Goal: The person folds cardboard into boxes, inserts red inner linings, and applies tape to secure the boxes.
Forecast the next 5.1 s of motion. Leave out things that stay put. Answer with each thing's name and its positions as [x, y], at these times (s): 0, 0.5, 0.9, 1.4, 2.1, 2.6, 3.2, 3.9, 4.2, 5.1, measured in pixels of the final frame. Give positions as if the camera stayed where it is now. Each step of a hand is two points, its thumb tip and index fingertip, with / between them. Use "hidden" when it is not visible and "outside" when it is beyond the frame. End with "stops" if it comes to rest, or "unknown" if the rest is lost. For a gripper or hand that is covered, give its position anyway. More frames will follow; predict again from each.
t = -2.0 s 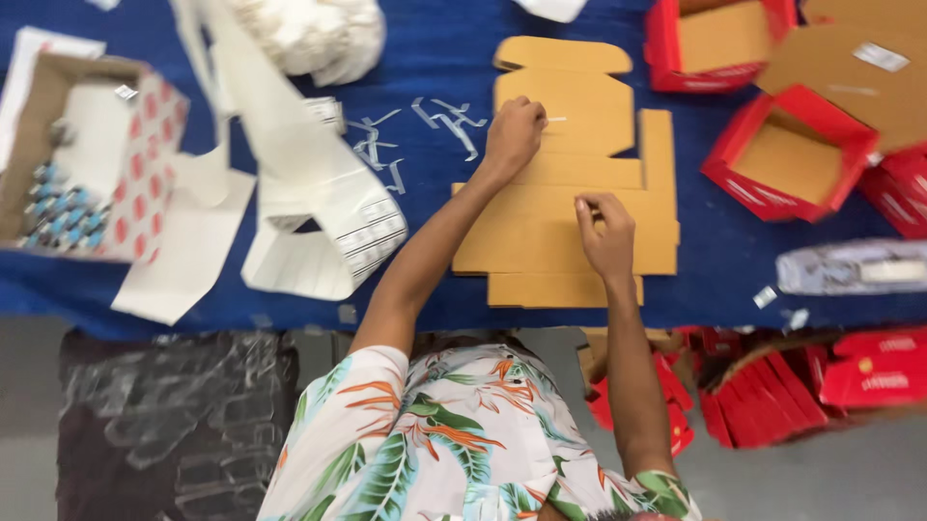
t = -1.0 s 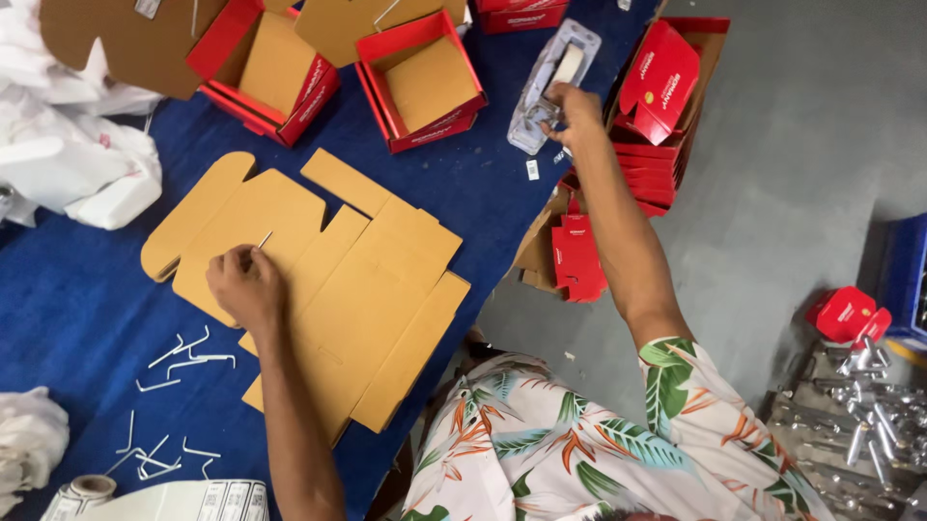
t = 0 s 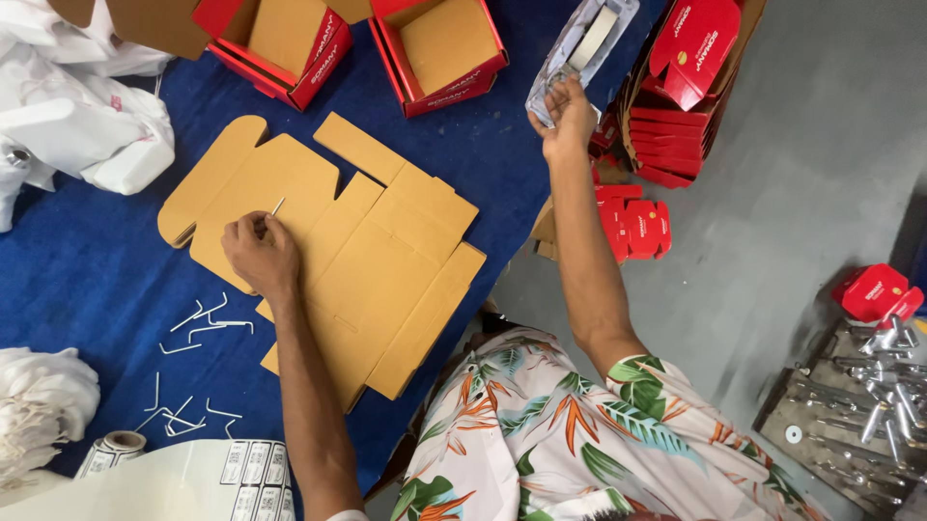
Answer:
small metal hex key: [277, 208] [278, 211] [271, 194] [222, 239] [247, 192] [261, 168] [253, 146] stops
white barcode label: hidden hidden hidden hidden hidden hidden hidden hidden [198, 425] [207, 124]
tape dispenser: [582, 52] [583, 50] [552, 16] stops
strip of barcode labels: [181, 482] [181, 482] [181, 482] [181, 482] [181, 482] [181, 482] [181, 482] [157, 456] [153, 434] [142, 426]
piece of clear tape: hidden [552, 97] [524, 104] [311, 198] [239, 181] [254, 175] [248, 169] [240, 161] stops
left hand: [270, 219]/[268, 221] [271, 221]/[268, 222] [269, 212]/[265, 212] [296, 201]/[296, 196] [230, 170]/[219, 167] [223, 161]/[188, 159] [167, 449]/[112, 502] [199, 443]/[188, 428] [189, 433]/[186, 418] [200, 417]/[131, 463]
right hand: [574, 77]/[558, 84] [566, 78]/[555, 84] [538, 94]/[525, 101] [311, 199]/[309, 205] [239, 174]/[245, 149] [264, 191]/[281, 157] [238, 308]/[231, 283] [207, 427]/[180, 429] [203, 427]/[183, 427] [200, 114]/[193, 100]

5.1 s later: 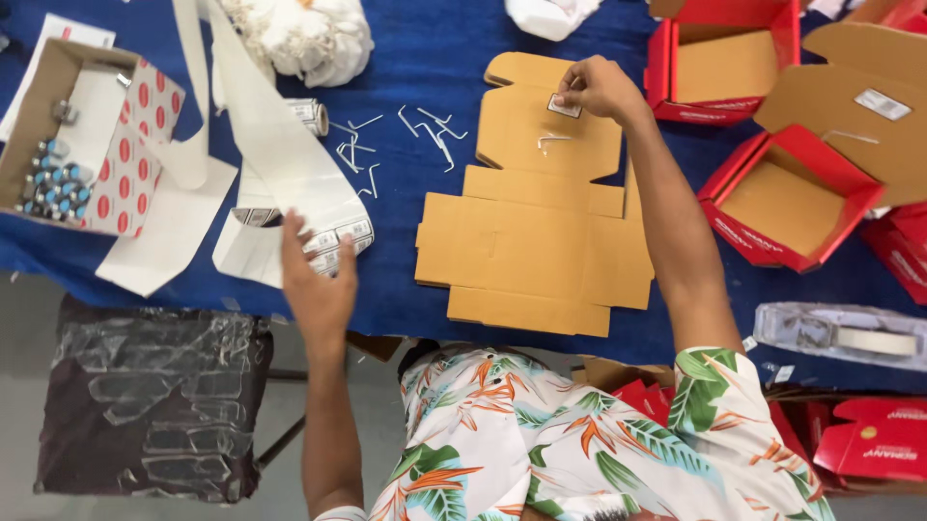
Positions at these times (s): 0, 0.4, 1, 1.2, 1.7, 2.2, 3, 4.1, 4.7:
red and brown cardboard box: [536, 217] [536, 217] [536, 217] [533, 220] [547, 222] [554, 216] [540, 204] [518, 203] [531, 202]
white barcode label: [565, 106] [544, 96] [551, 104] [551, 104] [569, 95] [563, 169] [570, 156] [571, 119] [578, 113]
left hand: [348, 238]/[288, 207] [432, 231]/[399, 197] [501, 203]/[489, 166] [497, 203]/[491, 175] [488, 196]/[504, 181] [487, 272]/[510, 182] [499, 261]/[503, 170] [498, 266]/[498, 164] [524, 261]/[500, 184]
right hand: [563, 93]/[570, 82] [548, 95]/[564, 60] [592, 131]/[584, 94] [535, 315]/[542, 234] [537, 300]/[537, 294] [591, 276]/[579, 265] [618, 202]/[633, 197] [549, 229]/[562, 194] [566, 217]/[577, 191]

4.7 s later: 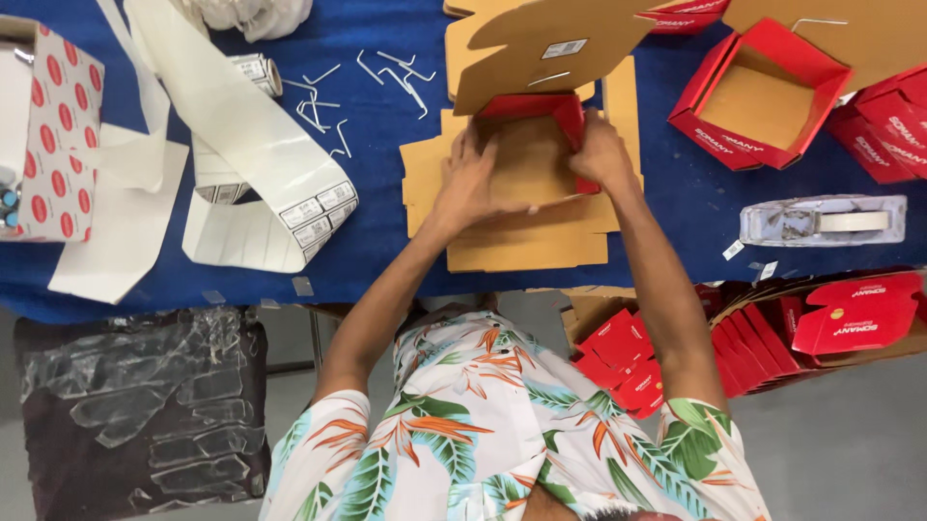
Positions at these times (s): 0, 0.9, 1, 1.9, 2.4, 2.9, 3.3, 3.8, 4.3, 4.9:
red and brown cardboard box: [529, 149] [525, 138] [523, 142] [538, 153] [564, 150] [772, 93] [801, 74] [797, 84] [828, 94] [828, 94]
small metal hex key: [549, 78] [536, 69] [533, 71] [547, 85] [605, 82] outside outside [909, 3] outside outside
white barcode label: [563, 48] [553, 33] [549, 34] [559, 50] [600, 51] outside outside outside hidden hidden
strip of barcode labels: [281, 159] [281, 159] [281, 159] [281, 159] [281, 159] [281, 159] [281, 159] [281, 159] [281, 159] [357, 171]
left hand: [527, 213]/[492, 134] [464, 147]/[464, 138] [458, 146]/[458, 132] [507, 173]/[488, 131] [517, 129]/[512, 106] [689, 80]/[698, 33] [731, 32]/[708, 39] [734, 47]/[719, 42] [678, 87]/[665, 71] [356, 216]/[299, 212]
right hand: [561, 163]/[570, 134] [477, 176]/[477, 135] [481, 180]/[466, 135] [545, 154]/[548, 131] [592, 174]/[596, 176] [833, 130]/[834, 129] [815, 141]/[850, 115] [770, 151]/[812, 136] [712, 160]/[731, 135] [471, 213]/[464, 194]

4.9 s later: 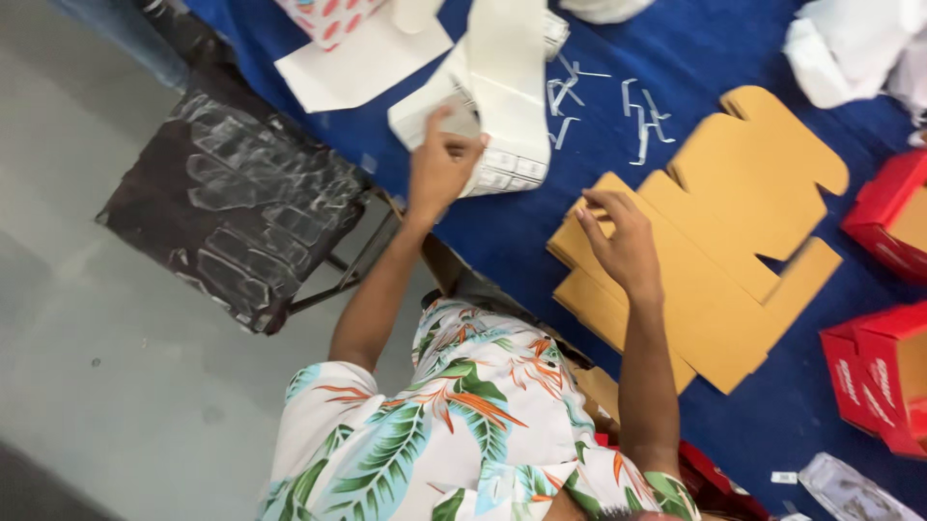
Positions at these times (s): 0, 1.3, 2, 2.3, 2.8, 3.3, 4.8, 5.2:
small metal hex key: [561, 133] [561, 133] [561, 133] [544, 97] [643, 144] [743, 191] [710, 179] [710, 176]
white barcode label: hidden [667, 138] [741, 135] [741, 143] [759, 142] stops
tape dispenser: [857, 492] [857, 492] [857, 492] [857, 492] [857, 492] [857, 492] [840, 469] [851, 473]
strip of barcode labels: [507, 113] [505, 95] [487, 80] stops
left hand: [485, 143]/[445, 105] [481, 117]/[461, 84] [566, 177]/[566, 154] [539, 125]/[540, 104] [613, 115]/[619, 108] [735, 179]/[749, 171] [713, 174]/[708, 168] [715, 173]/[713, 167]
right hand: [576, 210]/[582, 192] [667, 151]/[677, 146] [726, 126]/[775, 118] [746, 155]/[771, 129] [777, 155]/[796, 145] [857, 401]/[874, 401] [844, 473]/[824, 460] [829, 457]/[809, 443]

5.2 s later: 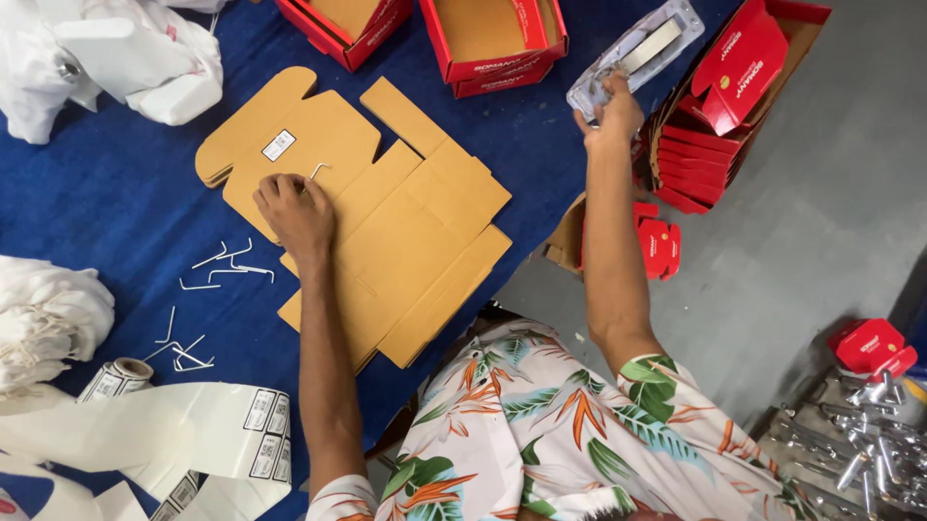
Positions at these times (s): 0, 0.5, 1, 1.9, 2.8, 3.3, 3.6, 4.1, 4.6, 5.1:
small metal hex key: [317, 169] [319, 165] [320, 166] [322, 167] [303, 154] [303, 154] [303, 154] [303, 154] [303, 154] [309, 144]
tape dispenser: [637, 55] [647, 56] [641, 63] [642, 66] [650, 18] outside [616, 2] stops
piece of clear tape: hidden hidden hidden hidden [670, 66] outside [673, 39] [365, 190] [303, 171] [302, 134]
left hand: [307, 182]/[301, 184] [307, 178]/[302, 181] [307, 178]/[302, 181] [310, 174]/[304, 176] [614, 83]/[588, 41] [633, 75]/[615, 53] [607, 101]/[598, 71] [357, 180]/[352, 176] [287, 152]/[283, 155] [290, 129]/[238, 110]
right hand: [619, 73]/[606, 83] [616, 81]/[613, 77] [618, 86]/[614, 80] [581, 90]/[579, 90] [676, 76]/[677, 74] outside [676, 39]/[670, 40] [366, 177]/[362, 180] [302, 155]/[306, 124] [304, 129]/[315, 109]

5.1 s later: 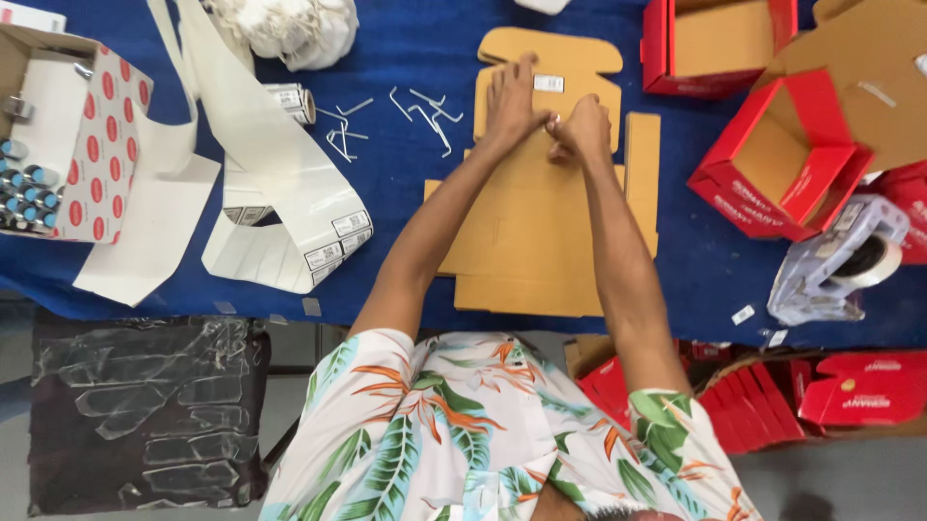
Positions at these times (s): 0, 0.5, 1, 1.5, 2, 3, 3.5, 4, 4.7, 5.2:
red and brown cardboard box: [536, 203] [536, 203] [536, 203] [519, 213] [489, 217] [524, 209] [526, 198] [517, 191] [519, 194] [510, 193]
small metal hex key: [549, 134] [551, 132] [546, 128] [516, 141] [516, 141] hidden hidden hidden [519, 133] [511, 133]
white barcode label: [547, 84] [547, 84] [547, 84] [547, 84] [547, 84] [558, 142] [546, 127] [538, 112] [537, 96] [528, 97]
piece of clear tape: [555, 124] [548, 138] [548, 136] [515, 147] [515, 147] hidden hidden hidden hidden hidden
left hand: [548, 113]/[537, 69] [557, 122]/[535, 74] [546, 89]/[532, 62] [458, 213]/[444, 176] [449, 193]/[444, 158] [479, 267]/[483, 173] [494, 258]/[479, 164] [496, 257]/[477, 162] [498, 253]/[477, 155] [500, 261]/[479, 158]
right hand: [552, 122]/[573, 120] [545, 140]/[585, 125] [537, 149]/[575, 121] [515, 341]/[513, 262] [474, 284]/[477, 278] [602, 248]/[583, 238] [609, 142]/[620, 118] [603, 157]/[617, 144] [561, 167]/[588, 144] [538, 197]/[565, 157]

